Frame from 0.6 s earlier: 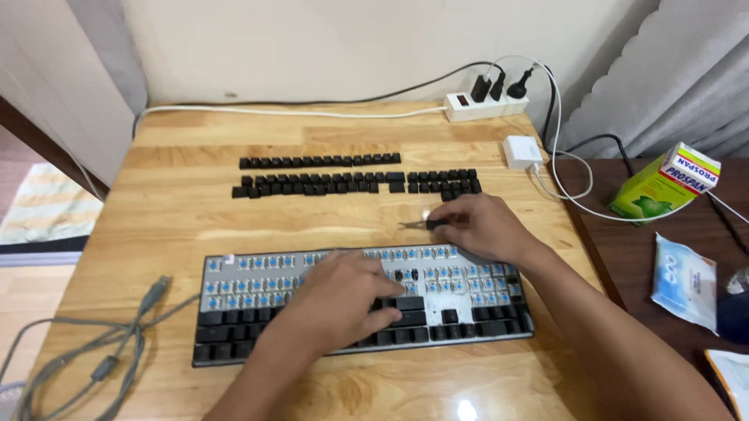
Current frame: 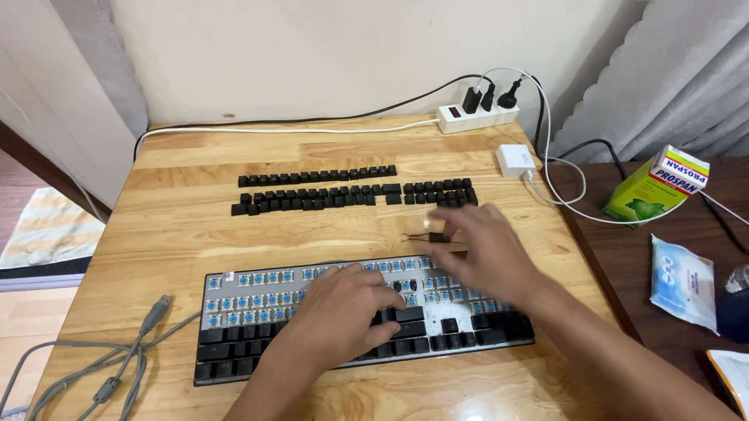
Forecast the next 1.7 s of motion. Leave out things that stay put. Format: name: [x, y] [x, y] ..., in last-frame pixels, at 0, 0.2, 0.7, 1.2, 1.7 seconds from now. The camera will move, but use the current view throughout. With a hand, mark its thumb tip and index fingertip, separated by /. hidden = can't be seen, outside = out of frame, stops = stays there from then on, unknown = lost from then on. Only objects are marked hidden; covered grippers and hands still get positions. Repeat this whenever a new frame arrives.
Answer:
left hand: [397, 328]/[399, 311] [397, 330]/[399, 308] [394, 330]/[386, 318] [389, 334]/[397, 294] [398, 333]/[401, 300]
right hand: [420, 253]/[425, 216] [411, 323]/[409, 277] [408, 347]/[419, 303] [408, 347]/[423, 307] [402, 346]/[428, 309]

